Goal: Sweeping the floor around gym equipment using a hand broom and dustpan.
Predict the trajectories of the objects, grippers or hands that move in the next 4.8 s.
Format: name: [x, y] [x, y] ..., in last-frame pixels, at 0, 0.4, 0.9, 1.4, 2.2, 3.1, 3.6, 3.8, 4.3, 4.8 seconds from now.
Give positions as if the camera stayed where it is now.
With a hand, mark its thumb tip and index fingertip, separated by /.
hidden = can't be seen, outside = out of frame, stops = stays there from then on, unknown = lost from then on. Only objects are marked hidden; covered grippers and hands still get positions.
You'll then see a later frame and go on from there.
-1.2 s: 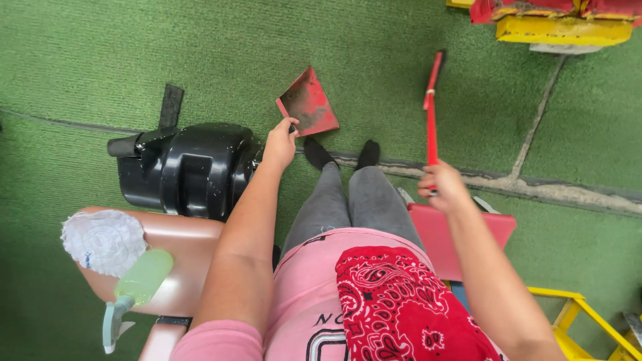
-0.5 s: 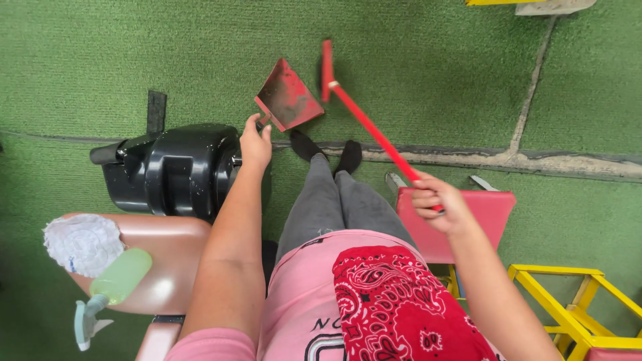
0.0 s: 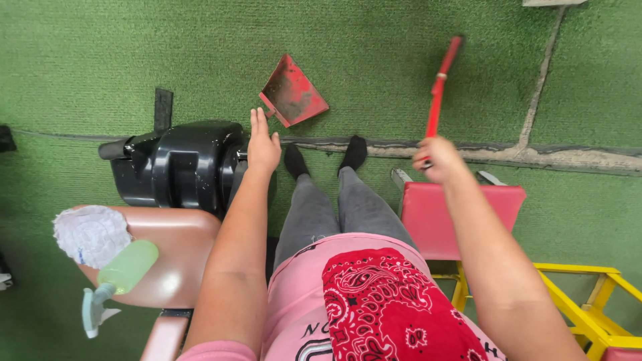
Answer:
red long-handled dustpan: [291, 94] [272, 100] [257, 98] [243, 99] [232, 63] outside outside outside outside outside
red hand broom: [436, 100] [307, 123] [398, 107] [276, 121] [294, 27] outside outside outside outside outside
left hand: [275, 134]/[257, 107] [266, 131]/[260, 109] [258, 130]/[250, 121] [244, 124]/[239, 116] [209, 101]/[203, 98] [132, 38]/[125, 37] outside outside outside outside
right hand: [423, 143]/[426, 140] [327, 192]/[323, 168] [386, 160]/[387, 155] [296, 193]/[294, 167] [340, 81]/[330, 70] outside outside outside unknown

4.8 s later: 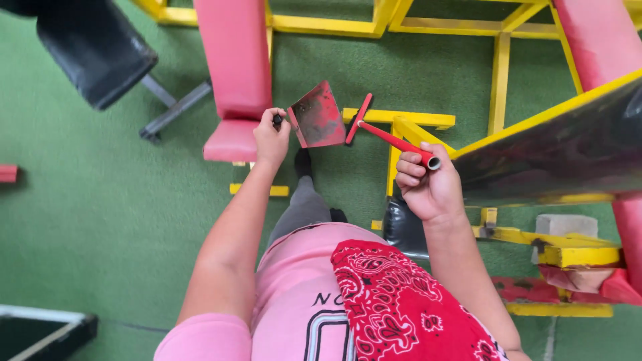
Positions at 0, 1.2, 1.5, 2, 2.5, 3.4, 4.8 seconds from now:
red long-handled dustpan: [316, 118] outside outside outside outside outside hidden
red hand broom: [388, 138] [427, 23] [433, 11] outside outside outside hidden
left hand: [286, 120]/[283, 116] outside outside outside outside outside [312, 251]/[326, 270]
right hand: [426, 144]/[425, 156] [463, 7]/[458, 16] outside/[460, 3] outside outside outside [292, 263]/[294, 283]

